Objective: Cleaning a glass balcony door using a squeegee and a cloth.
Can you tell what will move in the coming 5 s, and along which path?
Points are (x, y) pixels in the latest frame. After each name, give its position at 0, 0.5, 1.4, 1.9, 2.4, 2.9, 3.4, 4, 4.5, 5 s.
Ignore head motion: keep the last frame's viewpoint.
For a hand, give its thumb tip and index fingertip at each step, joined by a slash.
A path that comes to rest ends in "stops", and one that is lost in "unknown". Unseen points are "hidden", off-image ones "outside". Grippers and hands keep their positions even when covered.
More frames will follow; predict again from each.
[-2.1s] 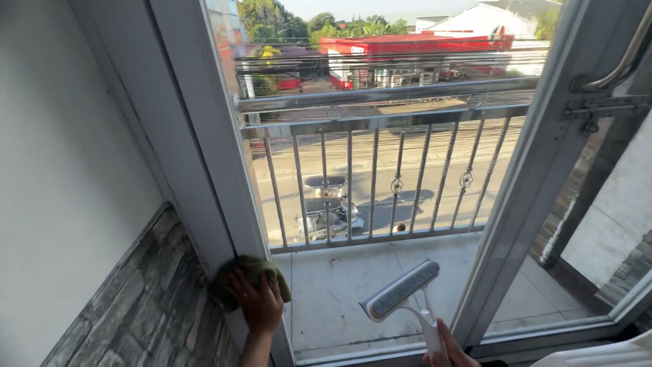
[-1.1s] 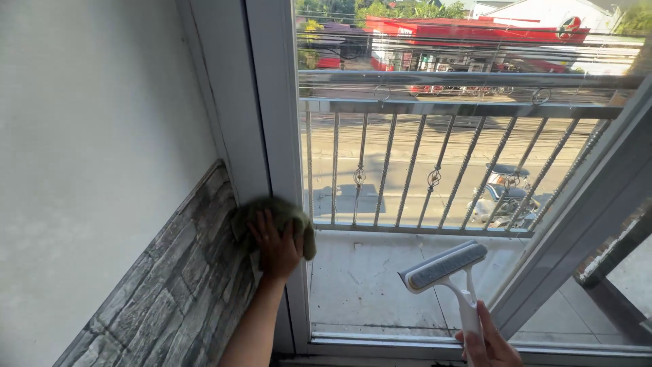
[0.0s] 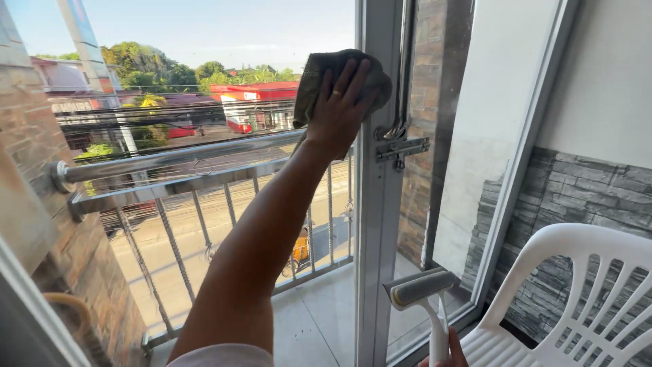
olive green cloth: (339, 85) (370, 103) (372, 251) (388, 288) (378, 261) (363, 311) (82, 325) outside outside outside
white and gray squeegee: (428, 298) (437, 294) (454, 311) (470, 346) (456, 353) (458, 365) (380, 318) (197, 150) outside outside
left hand: (356, 109)/(375, 86) (399, 119)/(403, 105) (393, 260)/(399, 246) (397, 291)/(415, 281) (390, 281)/(397, 261) (374, 324)/(381, 311) (116, 328)/(104, 300) (5, 318)/outside outside outside
right hand: (443, 347)/(452, 315) (454, 338)/(464, 317) outside/(476, 349) outside outside outside outside/(400, 340) (216, 209)/(217, 158) outside outside

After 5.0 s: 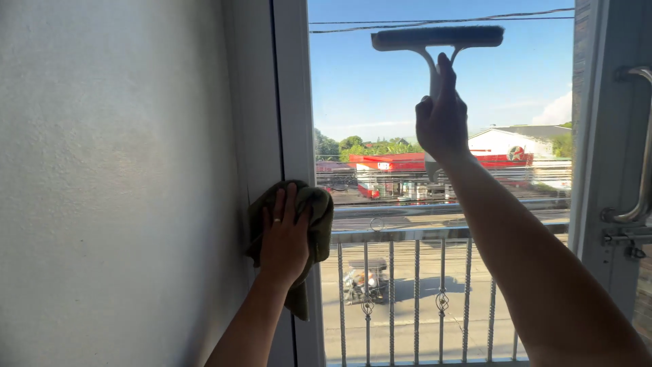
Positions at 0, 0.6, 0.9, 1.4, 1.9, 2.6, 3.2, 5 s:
olive green cloth: (291, 226) (290, 228) (294, 224) (300, 244) (301, 254) (288, 228) (293, 297) (328, 326)
white and gray squeegee: (439, 57) (630, 63) (535, 57) (387, 16) outside (362, 194) (389, 303) (417, 159)
left hand: (301, 227)/(310, 206) (303, 229)/(308, 206) (307, 226)/(310, 205) (306, 242)/(317, 221) (313, 255)/(318, 229) (259, 195)/(278, 187) (269, 260)/(293, 258) (284, 359)/(305, 344)
right hand: (428, 96)/(444, 55) (591, 101)/(625, 64) (525, 101)/(546, 60) (378, 53)/(395, 23) (378, 22)/(378, 16) (363, 234)/(375, 208) (411, 350)/(412, 317) (419, 205)/(433, 173)

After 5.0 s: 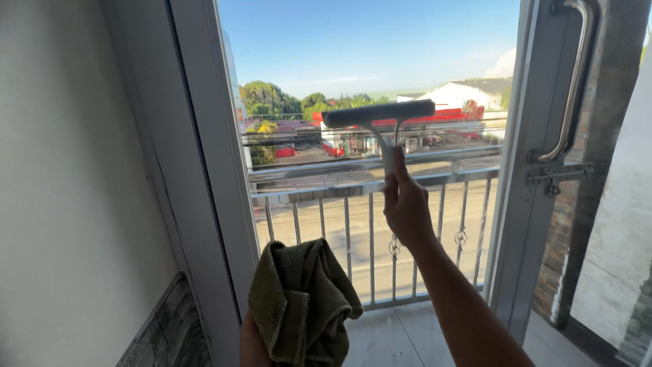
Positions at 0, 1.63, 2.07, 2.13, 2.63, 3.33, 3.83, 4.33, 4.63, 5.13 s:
olive green cloth: (301, 303) hidden hidden hidden (367, 308) hidden hidden hidden outside outside
white and gray squeegee: (385, 131) outside (475, 51) (474, 91) (458, 251) (455, 204) (478, 109) (461, 256) (445, 283) (364, 320)
right hand: (387, 178)/(400, 145) (479, 42)/(494, 7) (484, 94)/(492, 66) (483, 133)/(492, 104) (474, 297)/(480, 270) (495, 251)/(488, 222) (486, 155)/(497, 131) (464, 302)/(474, 280) (453, 335)/(460, 310) outside/(390, 337)

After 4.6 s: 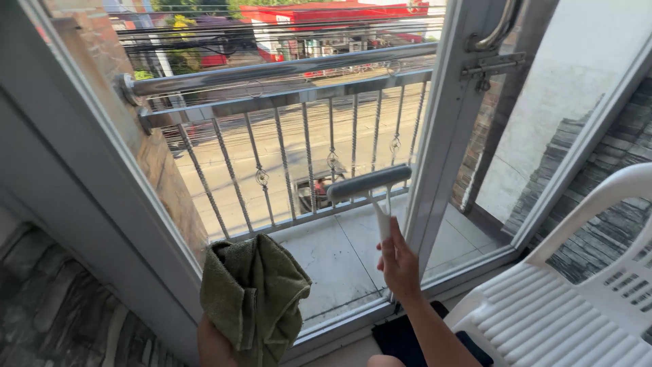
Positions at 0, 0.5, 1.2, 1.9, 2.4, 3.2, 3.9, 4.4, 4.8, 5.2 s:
olive green cloth: (255, 296) (237, 313) (211, 279) (255, 366) (317, 333) (358, 316) (381, 306) (355, 312) (253, 364) outside
white and gray squeegee: (376, 196) (295, 244) (326, 265) outside (383, 366) (395, 353) (406, 366) (391, 350) (355, 361) outside
left hand: (219, 294)/(244, 276) (199, 299)/(224, 287) (240, 283)/(232, 277) outside/(276, 357) (321, 343)/(334, 322) (362, 325)/(370, 312) (388, 320)/(389, 312) (358, 329)/(368, 313) outside/(277, 351) outside
right hand: (382, 243)/(389, 219) (330, 281)/(322, 255) (357, 303)/(353, 277) outside outside outside/(417, 358) outside outside/(414, 360) outside/(381, 361) outside/(364, 365)

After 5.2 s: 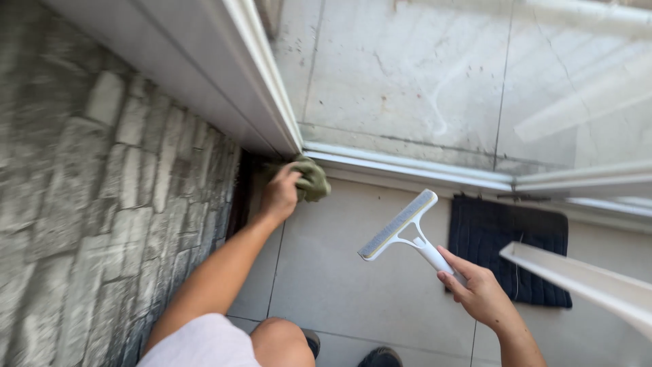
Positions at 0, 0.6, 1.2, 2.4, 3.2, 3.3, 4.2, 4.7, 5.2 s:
olive green cloth: (304, 178) (294, 143) (200, 128) (206, 184) (203, 171) (203, 171) (196, 190) (170, 213) (192, 190)
white and gray squeegee: (407, 233) (386, 216) (456, 114) hidden hidden hidden hidden (335, 102) (369, 153)
left hand: (293, 183)/(299, 175) (255, 111)/(263, 102) (155, 147)/(173, 117) (121, 163)/(135, 118) (74, 164)/(141, 116) (100, 159)/(143, 126) (113, 191)/(134, 155) (88, 209)/(110, 175) (121, 179)/(159, 151)
right hand: (435, 274)/(437, 248) (421, 248)/(422, 220) (446, 199)/(505, 140) unknown

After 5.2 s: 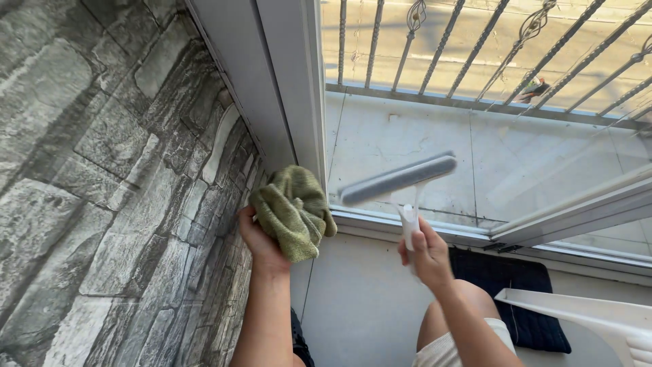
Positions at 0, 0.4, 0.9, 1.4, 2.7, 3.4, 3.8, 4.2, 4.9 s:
olive green cloth: (294, 212) (378, 235) (344, 229) (339, 220) (393, 255) (371, 229) (375, 235) (380, 225) (385, 253)
white and gray squeegee: (403, 193) (388, 233) outside outside (466, 218) outside (545, 199) (419, 247) (611, 175)
left hand: (254, 203)/(280, 186) (348, 212)/(376, 189) (309, 197)/(334, 196) (298, 196)/(323, 191) (382, 229)/(400, 220) (347, 207)/(363, 192) (348, 203)/(367, 199) (363, 199)/(388, 186) (372, 228)/(385, 218)
right hand: (414, 231)/(405, 210) (427, 251)/(409, 235) (636, 136)/(629, 86) (576, 113)/(552, 88) (509, 254)/(494, 242) outside (528, 241)/(541, 222) (476, 280)/(468, 256) (614, 244)/(615, 217)

